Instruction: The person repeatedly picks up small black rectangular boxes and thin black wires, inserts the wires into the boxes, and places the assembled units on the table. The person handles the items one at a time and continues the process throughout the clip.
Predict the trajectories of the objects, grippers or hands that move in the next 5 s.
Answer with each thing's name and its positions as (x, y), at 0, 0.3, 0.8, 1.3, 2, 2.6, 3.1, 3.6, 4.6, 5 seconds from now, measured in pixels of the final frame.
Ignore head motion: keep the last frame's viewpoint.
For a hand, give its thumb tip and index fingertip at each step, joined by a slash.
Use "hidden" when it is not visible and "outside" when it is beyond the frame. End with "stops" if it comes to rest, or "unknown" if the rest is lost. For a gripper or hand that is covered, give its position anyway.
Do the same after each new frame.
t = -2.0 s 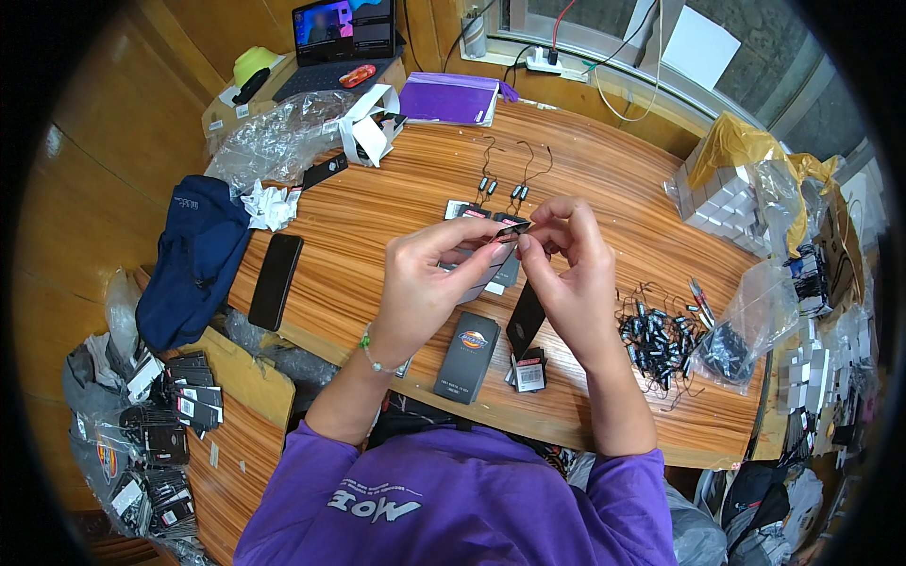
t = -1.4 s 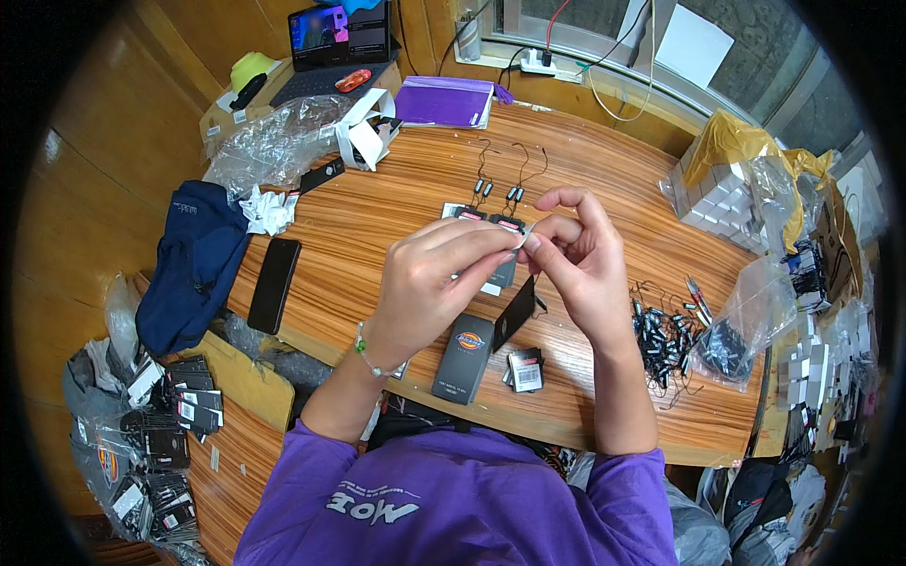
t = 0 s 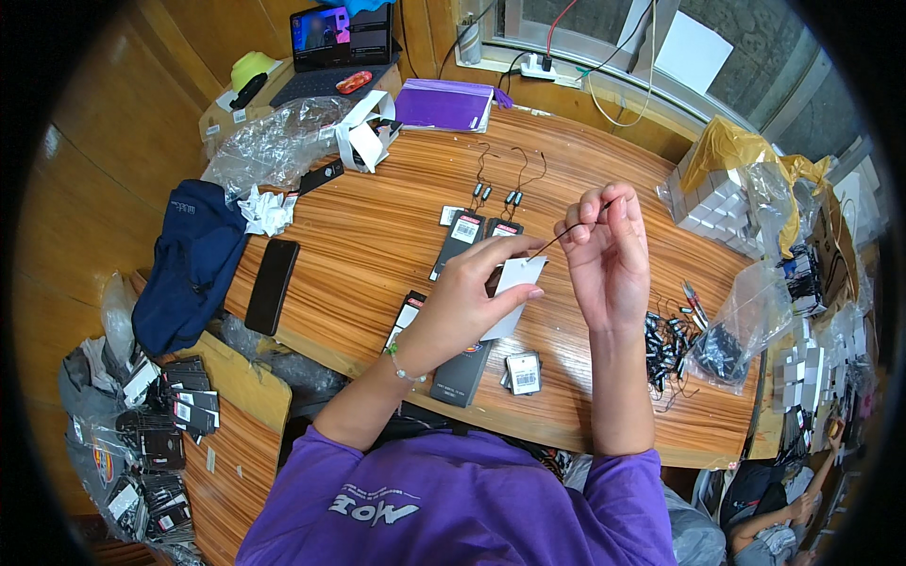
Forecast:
black hang tag with barcode: (494, 280) (498, 264) (504, 240) (487, 267) (505, 285) (503, 316) (525, 279) (468, 229) (466, 239) (466, 239)
long white label strip: (514, 293) (541, 312) (504, 279) (526, 274) hidden hidden hidden hidden hidden hidden
black string with plastic seal: (563, 233) (570, 233) (555, 226) (491, 246) (504, 250) (514, 285) (542, 192) (515, 156) (493, 192) (485, 191)
black logo hang tag: (459, 374) (459, 374) (459, 374) (459, 374) (459, 374) (459, 374) (459, 374) (459, 374) (459, 374) (445, 331)
left hand: (539, 296)/(535, 245) (532, 287)/(544, 258) (480, 248)/(493, 244) (490, 256)/(484, 236) (494, 259)/(490, 237) (505, 286)/(506, 273) (508, 247)/(497, 194) (464, 213)/(472, 181) (459, 227)/(455, 198) (460, 364)/(468, 317)
right hand: (625, 201)/(612, 195) (630, 196)/(617, 188) (598, 188)/(590, 187) (589, 201)/(582, 195) (522, 260)/(532, 236) (519, 292)/(521, 255) (553, 204)/(528, 227) (542, 131)/(522, 137) (527, 131)/(525, 132) (532, 368)/(530, 336)

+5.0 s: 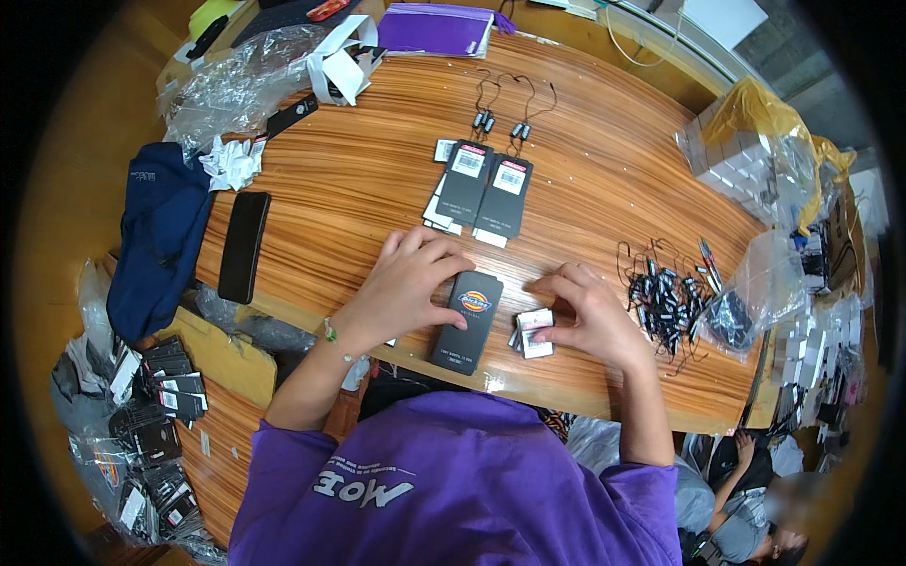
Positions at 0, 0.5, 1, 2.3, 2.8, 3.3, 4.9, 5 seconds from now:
black logo hang tag: (466, 323) (474, 328) (493, 338) (590, 312) (534, 305) (529, 254) (512, 177) (512, 177)
small barcode tag: (535, 333) (551, 322) (503, 322) (606, 307) (541, 291) (536, 237) (522, 185) (522, 186)
black string with plastic seal: hidden hidden (674, 278) (650, 281) (616, 251) (617, 182) (541, 192) (541, 192)
left hand: (463, 326)/(472, 270) (471, 317)/(480, 279) (485, 321)/(492, 285) (590, 302)/(600, 284) (530, 280)/(536, 252) (519, 230)/(520, 204) (508, 185)/(509, 172) (509, 185)/(512, 172)
right hand: (545, 328)/(543, 292) (543, 332)/(547, 309) (678, 268)/(680, 263) (659, 289)/(664, 275) (707, 228)/(696, 213) (709, 130)/(697, 113) (541, 178)/(550, 167) (539, 178)/(549, 167)

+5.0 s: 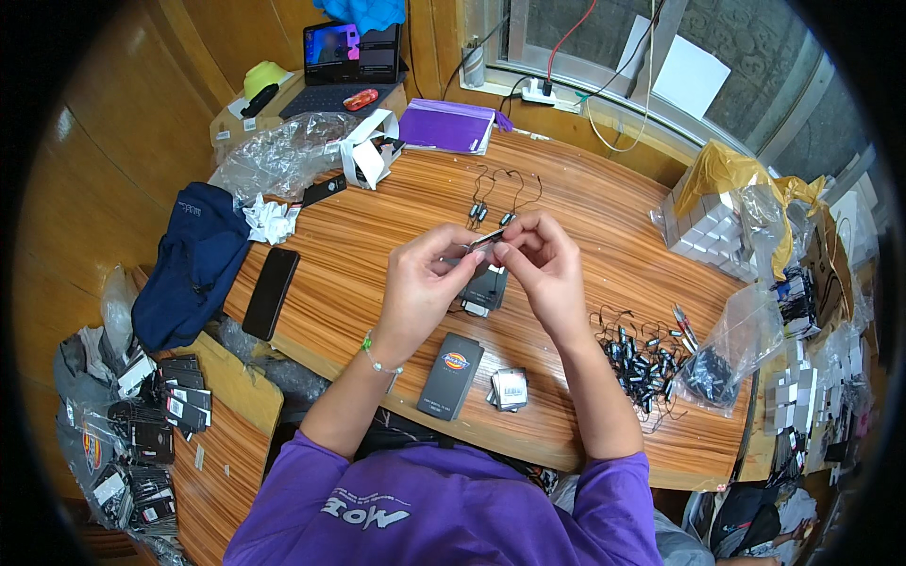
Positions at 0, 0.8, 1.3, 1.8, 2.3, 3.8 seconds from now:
black string with plastic seal: (501, 258) (492, 253) (485, 279) (486, 279) (523, 280) (583, 273)
left hand: (478, 253)/(480, 243) (473, 251)/(480, 239) (471, 252)/(478, 236) (474, 256)/(482, 242) (466, 253)/(476, 238) (399, 336)/(408, 298)
right hand: (500, 247)/(507, 239) (496, 242)/(517, 239) (496, 244)/(513, 238) (499, 240)/(514, 233) (502, 241)/(503, 240) (653, 206)/(650, 180)

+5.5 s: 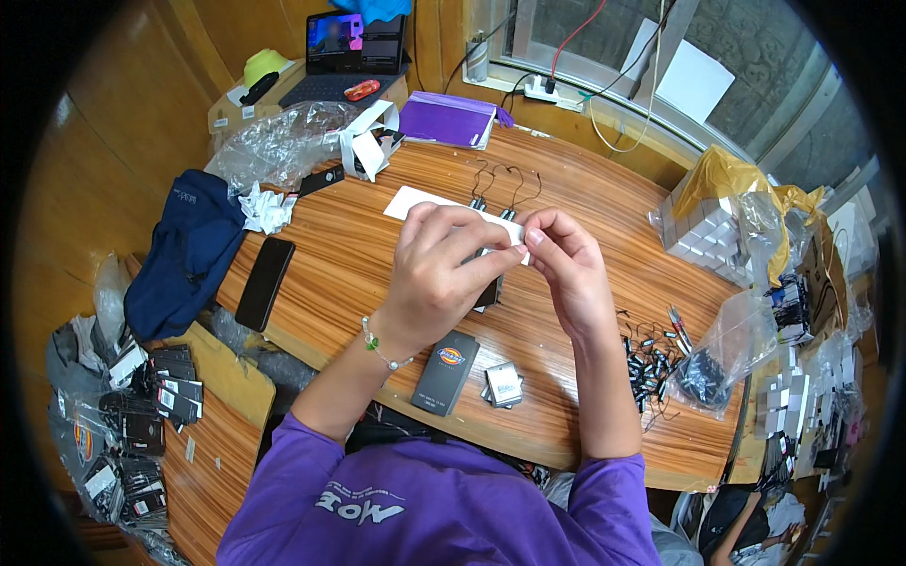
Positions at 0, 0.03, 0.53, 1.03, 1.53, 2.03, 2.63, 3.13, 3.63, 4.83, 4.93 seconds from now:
black logo hang tag: (486, 290) (489, 293) (520, 257) (531, 260) (497, 268) (511, 303) (495, 292) (495, 309) (496, 283) (487, 263) (487, 264)
small barcode tag: hidden hidden hidden hidden hidden (514, 290) (506, 295) (498, 299) (498, 270) (498, 243) (497, 244)
black string with plastic seal: (522, 241) (527, 238) (548, 242) (557, 235) (512, 233) (506, 239) (507, 249) (517, 259) (513, 221) (517, 203) (516, 205)
long white label strip: (446, 215) (453, 212) (515, 269) (544, 268) (509, 268) hidden hidden hidden hidden hidden hidden
left hand: (499, 267)/(511, 254) (499, 266)/(512, 254) (500, 264)/(505, 249) (526, 285)/(523, 265) (497, 237)/(499, 216) (495, 238)/(501, 219) (493, 244)/(500, 229) (506, 255)/(513, 240) (497, 217)/(501, 190) (495, 248)/(500, 225) (497, 250)/(500, 227)
right hand: (536, 227)/(526, 227) (542, 223)/(532, 224) (605, 198)/(594, 197) (604, 198)/(597, 197) (551, 220)/(551, 203) (526, 248)/(534, 227) (523, 249)/(527, 219) (531, 258)/(522, 215) (525, 216)/(491, 230) (558, 111)/(549, 118) (554, 113)/(544, 121)

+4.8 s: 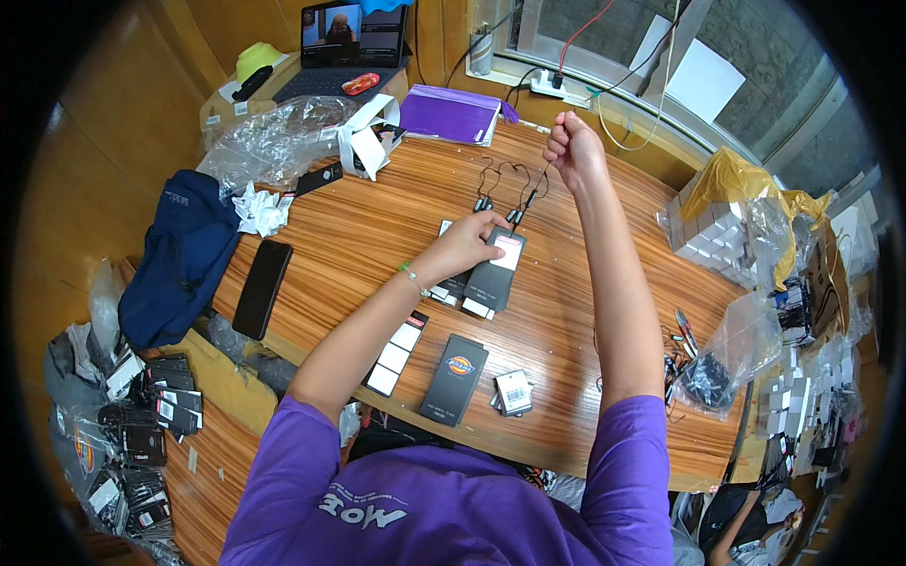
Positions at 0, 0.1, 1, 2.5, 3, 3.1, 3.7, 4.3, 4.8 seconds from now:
black logo hang tag: (494, 270) (493, 271) (498, 288) stops
black logo hang tag: (453, 381) (453, 381) (453, 381) (486, 396) (491, 395) (490, 395) (579, 380) (518, 303) (516, 267)
small barcode tag: (514, 392) (514, 392) (514, 392) (491, 382) (495, 384) (492, 385) (586, 368) (526, 288) (513, 257)
black string with plastic seal: hidden hidden hidden hidden (627, 336) (639, 335) (608, 328) (556, 257) (545, 296)
left hand: (503, 256)/(507, 231) (504, 258)/(507, 233) (454, 302)/(451, 261) (482, 380)/(496, 354) (484, 382)/(492, 353) (484, 382)/(494, 360) (580, 364)/(594, 361) (521, 288)/(532, 270) (505, 260)/(508, 230)
right hand: (569, 112)/(560, 120) (564, 114)/(554, 123) (535, 149)/(527, 150) (575, 366)/(586, 351) (630, 331)/(635, 333) (643, 328)/(645, 329) (621, 325)/(623, 311) (649, 224)/(652, 207) (559, 252)/(562, 236)

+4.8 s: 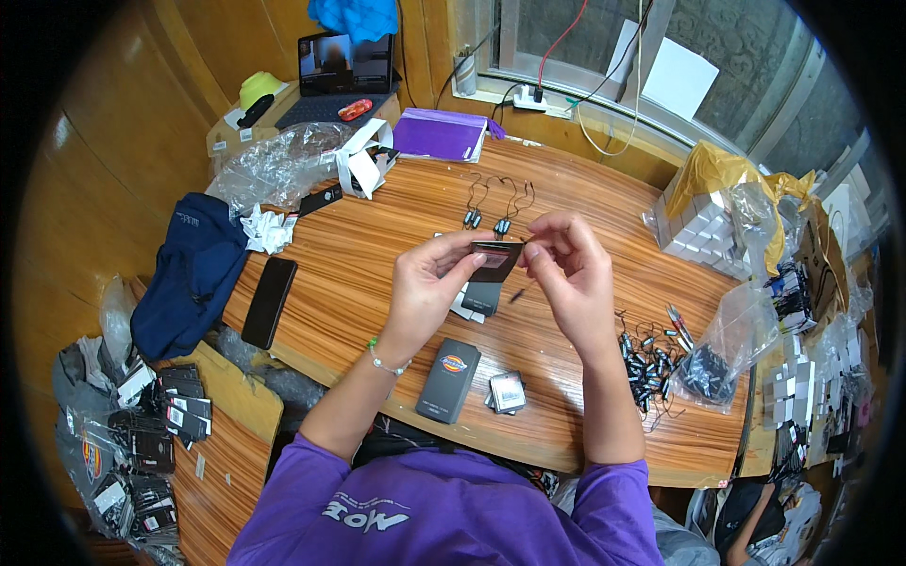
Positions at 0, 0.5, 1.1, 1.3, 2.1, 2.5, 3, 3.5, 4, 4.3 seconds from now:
black logo hang tag: (493, 263) (492, 279) (485, 258) (499, 265) (502, 255) (504, 245) (502, 247) (502, 247) (505, 243) (495, 249)
black string with plastic seal: (521, 289) (518, 256) (519, 293) (520, 293) (525, 293) (512, 292) (504, 296) (513, 294) (508, 299) (510, 283)
left hand: (484, 260)/(486, 232) (490, 260)/(492, 235) (497, 261)/(503, 238) (495, 257)/(499, 232) (501, 257)/(507, 235) (500, 257)/(506, 235) stops

